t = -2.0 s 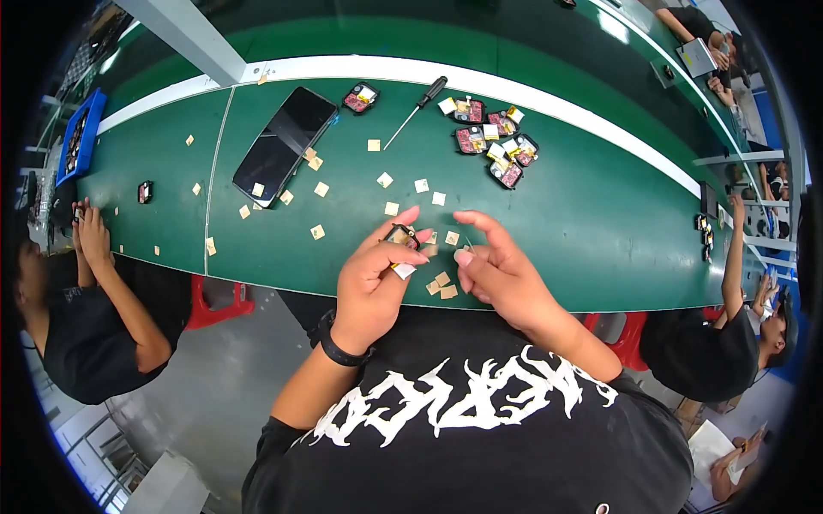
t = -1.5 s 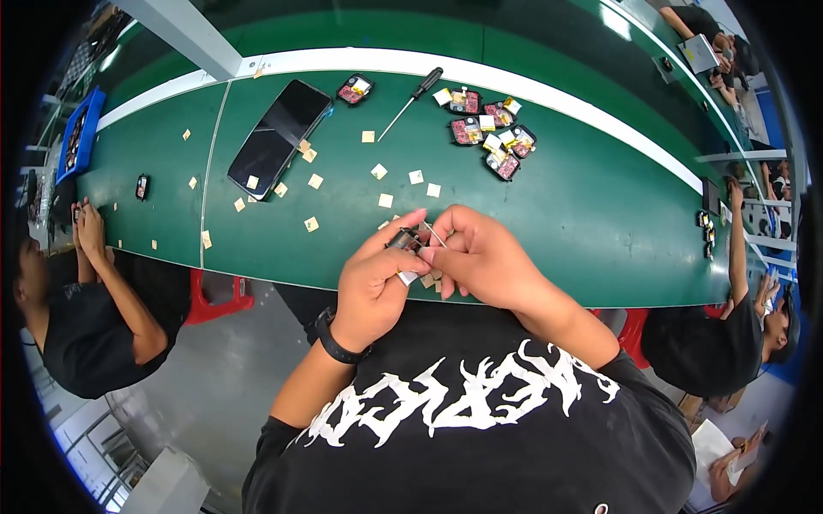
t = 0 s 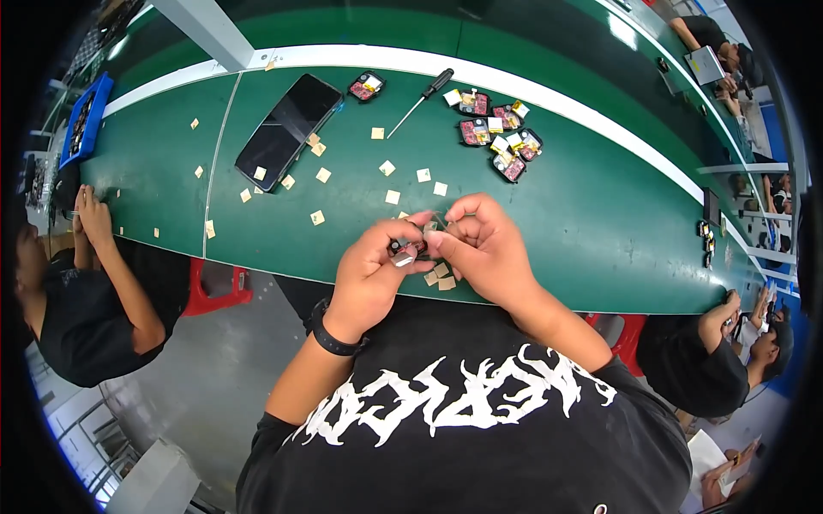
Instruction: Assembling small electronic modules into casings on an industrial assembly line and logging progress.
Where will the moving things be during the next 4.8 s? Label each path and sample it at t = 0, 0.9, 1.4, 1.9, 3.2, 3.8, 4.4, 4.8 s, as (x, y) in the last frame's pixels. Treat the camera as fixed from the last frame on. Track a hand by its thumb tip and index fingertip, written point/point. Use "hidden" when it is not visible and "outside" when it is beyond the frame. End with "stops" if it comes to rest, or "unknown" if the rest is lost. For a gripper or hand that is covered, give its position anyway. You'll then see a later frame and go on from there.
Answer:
metal tweezers: (444, 224) (465, 220) (455, 236) (458, 235) (459, 234) (457, 238) (449, 247) (455, 228)
black casing with red board and battery: (411, 247) (413, 248) (408, 251) (393, 252) (383, 257) (385, 257) (382, 255) (376, 254)
left hand: (411, 254)/(419, 231) (418, 243)/(419, 208) (413, 248)/(415, 201) (416, 247)/(415, 203) (417, 248)/(418, 224) stops
right hand: (434, 234)/(448, 231) (440, 234)/(437, 221) (443, 249)/(434, 228) (456, 244)/(433, 225) (441, 245)/(446, 240) (440, 250)/(438, 240) (436, 245)/(434, 240) (424, 239)/(436, 243)

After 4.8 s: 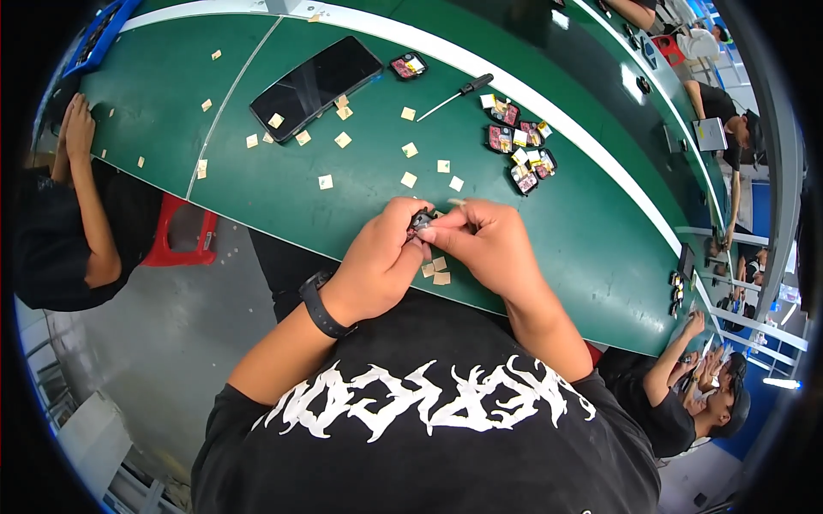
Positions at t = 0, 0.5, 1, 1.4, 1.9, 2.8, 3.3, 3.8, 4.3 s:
metal tweezers: (463, 225) (454, 199) (545, 194) (537, 214) (527, 214) (537, 214) (543, 214) (515, 226) (477, 243)
black casing with red board and battery: (422, 224) (425, 237) (370, 198) (275, 116) (189, 73) (183, 26) (183, 26) hidden hidden
black casing with red board and battery: (523, 180) (523, 180) (523, 180) (523, 180) (523, 180) (523, 180) (516, 192) (502, 210) (451, 223)
left hand: (412, 242)/(428, 213) (401, 246)/(425, 222) (391, 208)/(402, 202) (342, 205)/(350, 184) (198, 138)/(202, 121) (427, 251)/(432, 219) (493, 208)/(492, 175) (475, 217)/(489, 200) (439, 248)/(447, 220)
right hand: (431, 230)/(440, 236) (416, 234)/(439, 226) (521, 197)/(521, 197) (514, 201)/(543, 179) (512, 198)/(542, 180) (499, 211)/(509, 199) (523, 212)/(531, 201) (538, 227)/(542, 259) (480, 254)/(484, 243)

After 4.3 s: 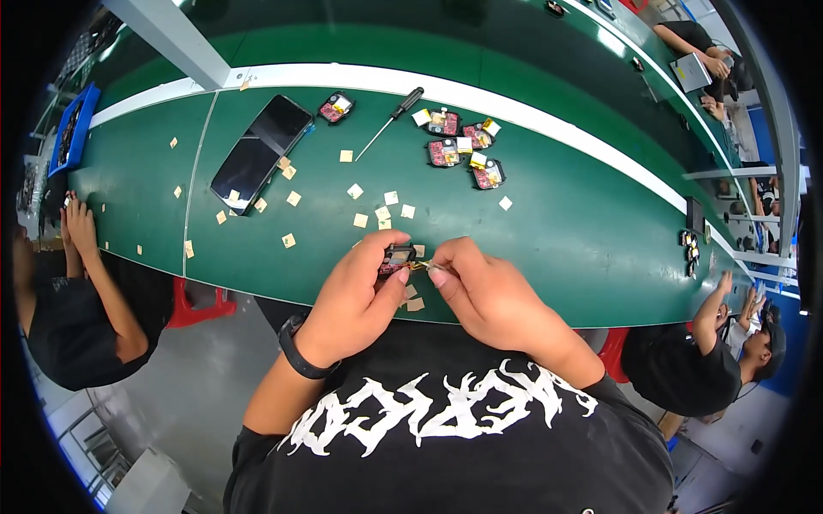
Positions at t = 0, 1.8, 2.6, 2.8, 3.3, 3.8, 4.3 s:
metal tweezers: (435, 267) (428, 279) (436, 280) (431, 282) (427, 280) (431, 245) (431, 254)
black casing with red board and battery: (397, 258) (386, 277) (388, 275) (389, 276) (389, 276) (386, 281) (378, 272)
left hand: (402, 278)/(406, 249) (392, 286)/(407, 276) (389, 281)/(406, 272) (390, 281)/(405, 274) (392, 286)/(409, 275) (390, 293)/(404, 285) (385, 279)/(406, 267)
right hand: (440, 277)/(442, 266) (415, 288)/(411, 274) (419, 284)/(417, 274) (417, 288)/(415, 276) (410, 284)/(406, 277) (396, 278)/(416, 264) (393, 268)/(396, 253)

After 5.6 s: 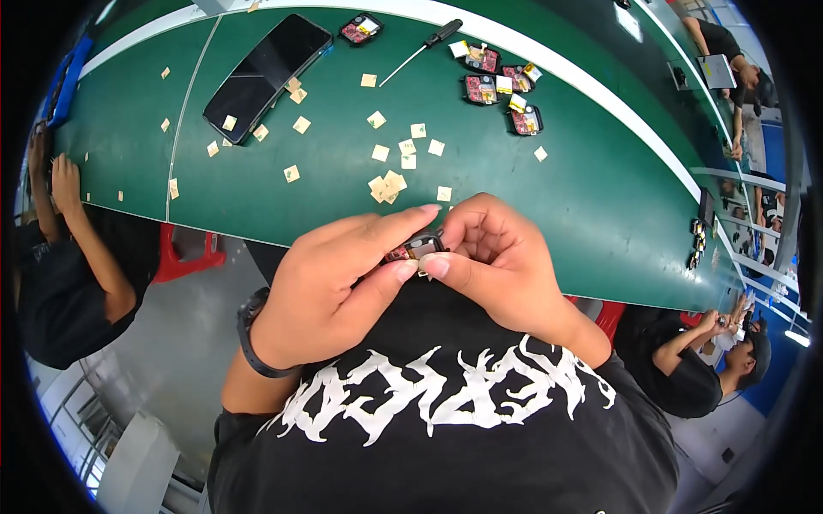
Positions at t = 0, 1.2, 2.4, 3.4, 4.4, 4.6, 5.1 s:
metal tweezers: hidden hidden (458, 198) (448, 199) (446, 202) (445, 209) (445, 201)
black casing with red board and battery: (415, 249) (145, 114) (145, 106) stops
black casing with red board and battery: (525, 121) (521, 131) (415, 182) (419, 191) stops
left hand: (397, 267)/(425, 211) (144, 124)/(133, 123) (415, 197)/(410, 161) (417, 204)/(419, 174) stops
right hand: (430, 259)/(438, 242) (501, 149)/(531, 128) (458, 207)/(469, 220) (442, 211)/(447, 221) (449, 213)/(459, 215) (448, 214)/(460, 217) (441, 214)/(447, 223)

